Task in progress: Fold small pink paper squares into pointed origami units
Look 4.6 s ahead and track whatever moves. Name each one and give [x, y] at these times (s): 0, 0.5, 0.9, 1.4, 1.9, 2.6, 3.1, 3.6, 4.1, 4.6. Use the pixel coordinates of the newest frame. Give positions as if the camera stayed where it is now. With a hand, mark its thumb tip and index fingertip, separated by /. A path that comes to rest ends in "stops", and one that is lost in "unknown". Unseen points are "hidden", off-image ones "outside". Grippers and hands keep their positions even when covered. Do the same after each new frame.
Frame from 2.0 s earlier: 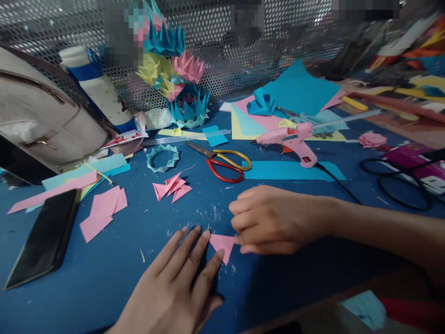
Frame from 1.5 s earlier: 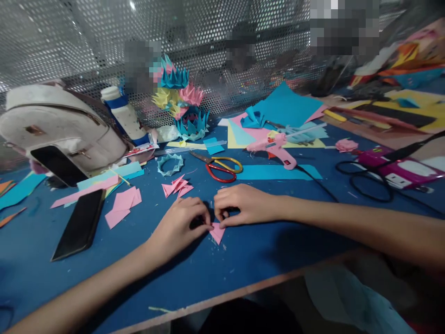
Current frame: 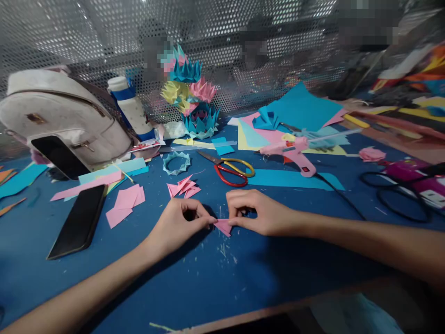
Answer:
folded pink paper triangle: [223, 225] [180, 169] [182, 178] stops
small pink paper square: [127, 198] [127, 198] [127, 198] [127, 198] [128, 196] [210, 215] [216, 212] [224, 217] [223, 222] [224, 224]
left hand: [215, 217]/[210, 227] [169, 166]/[169, 172] [171, 173]/[168, 173] [156, 179]/[153, 178] [132, 192]/[131, 188] [214, 211]/[211, 217] [210, 204]/[213, 215] [209, 208]/[214, 222] [211, 216]/[215, 210] [213, 218]/[215, 215]
right hand: [226, 222]/[237, 226] [225, 205]/[223, 207] [228, 207]/[224, 211] [233, 211]/[226, 220] [232, 213]/[226, 222] [227, 218]/[225, 217] [228, 213]/[233, 218] [228, 205]/[236, 213] [229, 210]/[235, 216] [227, 213]/[234, 217]

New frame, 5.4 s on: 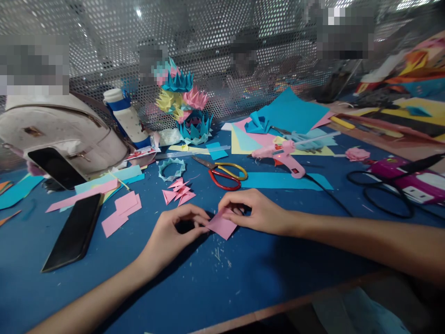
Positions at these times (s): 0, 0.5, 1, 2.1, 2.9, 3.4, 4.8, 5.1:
small pink paper square: [222, 225] [222, 224] [223, 221] [218, 223] [218, 220] [214, 216] [220, 230] [220, 230]
left hand: [210, 222]/[209, 221] [224, 260]/[227, 238] [216, 249]/[220, 233] [208, 240]/[217, 229] [195, 228]/[207, 218] [198, 225]/[213, 217] [203, 250]/[223, 235] [203, 250]/[222, 236]
right hand: [225, 216]/[221, 216] [224, 215]/[223, 217] [222, 210]/[217, 206] [222, 218]/[224, 219] [225, 210]/[215, 199] [225, 210]/[218, 203] [222, 215]/[223, 218] [222, 218]/[223, 220]

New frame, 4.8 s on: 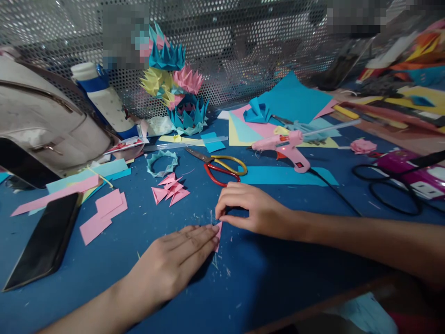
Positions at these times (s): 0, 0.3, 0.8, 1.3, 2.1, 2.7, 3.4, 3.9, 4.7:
small pink paper square: [218, 235] [218, 235] [218, 235] [218, 235] [216, 235] [208, 240] [197, 248] [210, 239] [210, 250]
left hand: [198, 262]/[220, 240] [198, 261]/[220, 241] [200, 260]/[220, 241] [198, 259]/[221, 241] [202, 258]/[221, 241] [222, 303]/[225, 262] outside/[222, 261] [220, 281]/[218, 254] [202, 262]/[208, 256]
right hand: [220, 216]/[220, 220] [219, 219]/[220, 222] [219, 219]/[220, 222] [219, 219]/[220, 222] [228, 233]/[233, 231] [226, 242]/[216, 232] [199, 256]/[188, 247] [238, 227]/[231, 220] [212, 237]/[219, 243]

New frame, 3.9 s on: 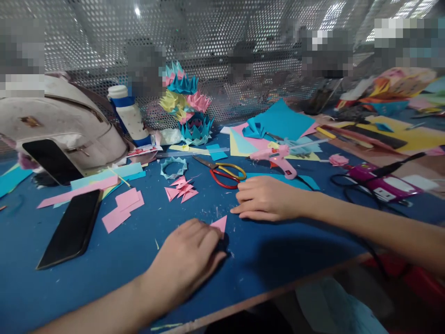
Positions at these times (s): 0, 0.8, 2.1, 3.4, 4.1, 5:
small pink paper square: [220, 225] [219, 235] [214, 228] [213, 233] stops
left hand: [229, 254]/[226, 238] [215, 239]/[218, 238] [206, 246]/[224, 242] [192, 253]/[224, 244] [192, 250]/[220, 238] [200, 256]/[221, 247]
right hand: [241, 217]/[235, 215] [220, 227]/[225, 232] [219, 226]/[221, 228] [207, 223]/[213, 224] [207, 224]/[213, 224] [210, 232]/[215, 229]

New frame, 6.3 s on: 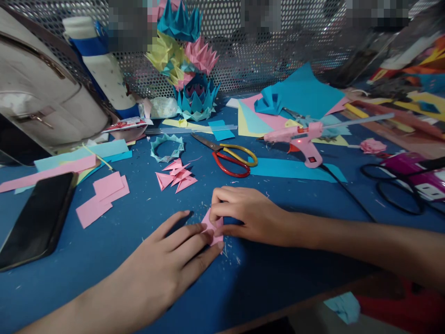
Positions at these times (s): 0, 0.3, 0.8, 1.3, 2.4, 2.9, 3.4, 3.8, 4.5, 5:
left hand: [197, 267]/[224, 245] [204, 272]/[227, 247] [195, 272]/[225, 254] [196, 267]/[223, 246] [201, 269]/[226, 248] [199, 268]/[225, 249] [212, 260]/[217, 247] [220, 246]/[221, 243] [192, 308]/[209, 266] [195, 302]/[214, 260]
right hand: [210, 235]/[216, 226] [209, 234]/[216, 226] [209, 232]/[215, 225] [211, 237]/[216, 225] [215, 212]/[218, 206] [234, 228]/[226, 223] [234, 259]/[227, 239] [238, 263]/[227, 248] [241, 256]/[227, 248] [244, 258]/[228, 247]

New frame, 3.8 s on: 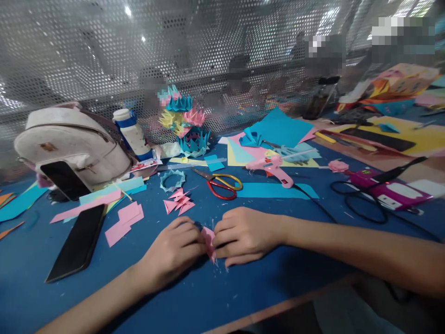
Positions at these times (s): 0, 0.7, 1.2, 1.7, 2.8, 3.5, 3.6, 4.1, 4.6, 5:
left hand: [205, 248]/[210, 252] [188, 309]/[202, 273] [190, 299]/[205, 267] [194, 291]/[207, 259] [191, 286]/[210, 260] [186, 317]/[208, 269] [187, 317]/[207, 266] [189, 323]/[209, 262] [193, 326]/[211, 258] outside/[209, 255]
right hand: [224, 268]/[216, 258] [224, 260]/[215, 257] [225, 260]/[216, 256] [225, 259]/[216, 256] stops

